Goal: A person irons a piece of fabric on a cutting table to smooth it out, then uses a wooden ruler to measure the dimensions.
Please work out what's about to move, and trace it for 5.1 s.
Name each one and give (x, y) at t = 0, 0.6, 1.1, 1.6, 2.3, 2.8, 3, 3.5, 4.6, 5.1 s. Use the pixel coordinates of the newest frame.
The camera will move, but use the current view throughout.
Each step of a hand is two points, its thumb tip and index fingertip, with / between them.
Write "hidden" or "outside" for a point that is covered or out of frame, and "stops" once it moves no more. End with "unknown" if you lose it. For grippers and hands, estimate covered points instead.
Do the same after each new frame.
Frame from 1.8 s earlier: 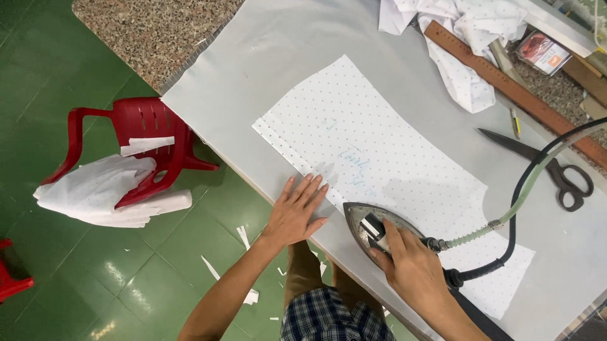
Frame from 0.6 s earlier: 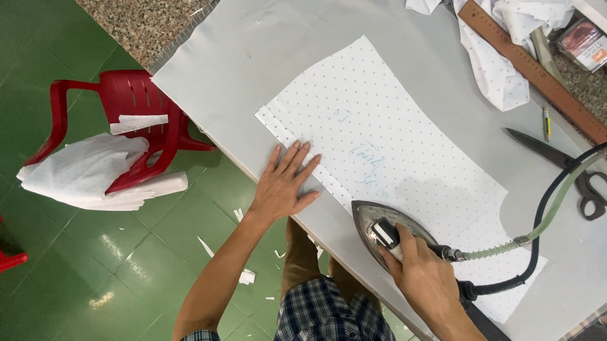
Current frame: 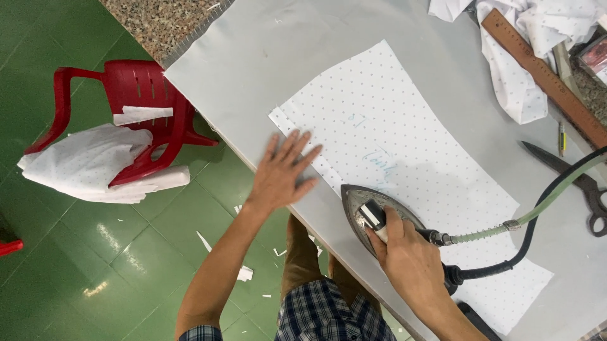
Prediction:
steam iron: (385, 227) (386, 227) (385, 225) (369, 205) (369, 205) (410, 216) (479, 242) (469, 278) (394, 242) (393, 239)
left hand: (319, 180)/(323, 144) (319, 175)/(318, 141) (317, 172)/(318, 138) (312, 165)/(311, 132) (308, 164)/(308, 130) (307, 161)/(313, 132) (307, 163)/(312, 134) (339, 202)/(343, 170) (304, 167)/(298, 133) (318, 173)/(319, 138)
right hand: (368, 233)/(390, 209) (370, 236)/(390, 209) (367, 232)/(391, 211) (350, 208)/(376, 191) (351, 210)/(376, 192) (394, 211)/(417, 197) (472, 235)/(494, 228) (459, 277)/(481, 260) (416, 293)/(415, 271) (374, 246)/(397, 219)

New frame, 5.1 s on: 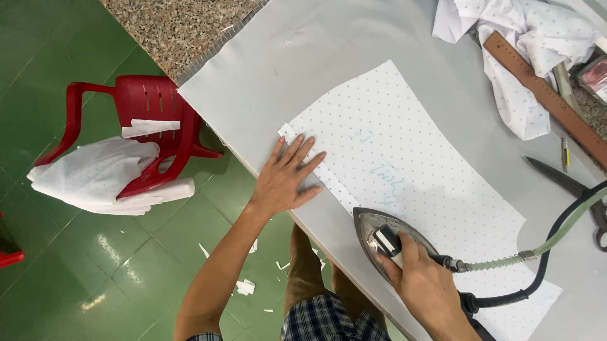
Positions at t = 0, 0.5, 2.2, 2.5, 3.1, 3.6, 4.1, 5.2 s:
steam iron: (398, 253) (382, 232) (377, 225) (367, 215) (367, 215) (366, 216) (365, 214) (352, 197)
left hand: (324, 187)/(325, 153) (319, 181)/(319, 147) (311, 180)/(309, 145) (289, 159)/(280, 127) (238, 255)/(297, 229) (307, 194)/(307, 157) (312, 191)/(313, 155) (301, 173)/(300, 135)
right hand: (380, 260)/(402, 233) (364, 234)/(391, 224) (363, 231)/(384, 211) (353, 218)/(373, 199) (355, 221)/(375, 197) (355, 221)/(371, 195) (352, 219)/(373, 198) (336, 196)/(361, 179)

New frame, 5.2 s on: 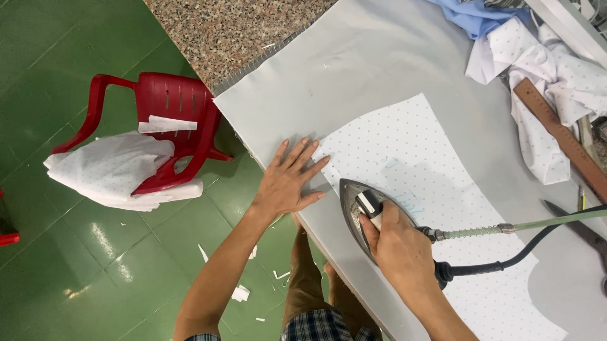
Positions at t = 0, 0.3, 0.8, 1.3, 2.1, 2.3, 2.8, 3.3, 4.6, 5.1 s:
steam iron: (377, 224) (378, 223) (378, 222) (375, 222) (376, 224) (374, 223) (368, 212) (357, 199) (345, 186) (338, 177)
left hand: (327, 194)/(330, 157) (325, 193)/(328, 157) (326, 191)/(329, 156) (325, 188)/(328, 156) (325, 188)/(328, 156) (325, 188)/(328, 156) (320, 177)/(322, 146) (318, 173)/(318, 141) unknown
right hand: (361, 221)/(387, 207) (362, 221)/(387, 206) (361, 220)/(386, 207) (359, 216)/(383, 213) (386, 262)/(395, 228) (362, 220)/(380, 197) (353, 206)/(377, 192) (341, 193)/(368, 190) (329, 168)/(348, 163) (317, 159)/(341, 162)

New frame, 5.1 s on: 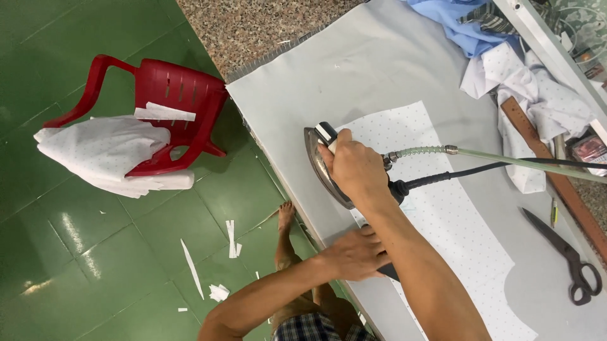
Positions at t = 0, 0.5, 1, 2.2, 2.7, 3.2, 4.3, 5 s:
steam iron: (340, 166) (321, 141) (314, 126) (436, 157) (432, 150) (519, 326) outside outside
black rectangular pressing block: (384, 264) (369, 240) (362, 234) (349, 119) (340, 117) (332, 110) (442, 220) (434, 218)
left hand: (386, 273)/(402, 252) (367, 259)/(379, 243) (371, 256)/(362, 249) (365, 119)/(372, 102) (357, 114)/(360, 98) (358, 126)/(361, 98) (464, 261)/(485, 242) outside
right hand: (321, 147)/(343, 152) (304, 121)/(327, 122) (296, 106)/(319, 107) (426, 134)/(446, 145) (431, 121)/(440, 142) (535, 305)/(534, 323) outside outside

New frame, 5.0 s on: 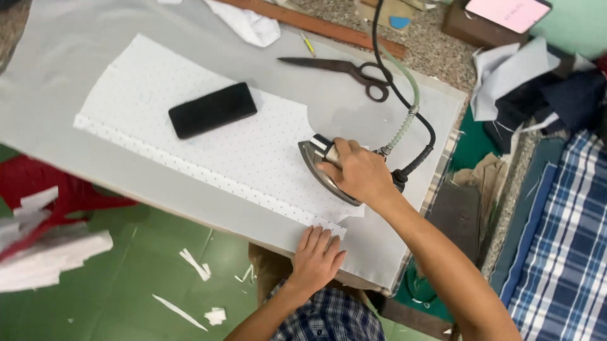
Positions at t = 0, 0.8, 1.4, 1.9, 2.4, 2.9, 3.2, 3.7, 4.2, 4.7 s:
steam iron: (341, 170) (344, 187) (361, 196) (371, 202) (360, 197) (402, 226) (415, 239) (414, 238) (405, 231) (404, 230)
black rectangular pressing block: (212, 110) (212, 110) (212, 110) (212, 110) (212, 110) (237, 122) (330, 202) (302, 137) (279, 123) (279, 123)
left hand: (347, 251)/(339, 236) (366, 243)/(343, 218) (332, 272)/(317, 251) (322, 270)/(306, 250) (245, 165)/(223, 144) (232, 145)/(241, 119) (314, 211)/(333, 202) (292, 155)/(306, 137) (323, 245)/(323, 207) (332, 252)/(334, 216)
right hand: (321, 165)/(339, 147) (326, 184)/(341, 169) (344, 204)/(353, 187) (354, 211)/(362, 196) (338, 203)/(350, 191) (390, 216)/(411, 219) (419, 224)/(438, 230) (421, 222)/(437, 226) (410, 218)/(429, 219) (406, 216)/(425, 217)

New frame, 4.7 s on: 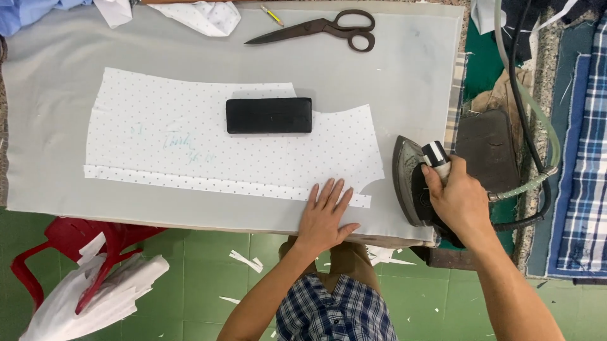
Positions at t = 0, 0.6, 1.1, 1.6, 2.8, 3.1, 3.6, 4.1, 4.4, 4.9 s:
steam iron: (429, 185) (337, 206) (282, 193) (275, 193) (165, 188) (168, 187) (176, 185) (188, 187) (193, 186) (202, 186)
wooden ruler: outside outside outside outside outside outside outside outside outside (71, 18)
left hand: (361, 226)/(353, 190) (285, 221)/(274, 189) (112, 187)/(91, 175) (167, 204)/(150, 179) (37, 203)/(3, 196) (131, 202)/(111, 180) (109, 175)/(87, 149) (166, 51)/(168, 40) (233, 4)/outside (89, 22)/(106, 18)
right hand: (427, 170)/(448, 164) (324, 221)/(333, 194) (273, 210)/(281, 181) (271, 207)/(274, 179) (149, 199)/(165, 173) (154, 198)/(166, 172) (153, 200)/(171, 177) (160, 202)/(179, 190) (153, 203)/(174, 189) (191, 186)/(191, 188)

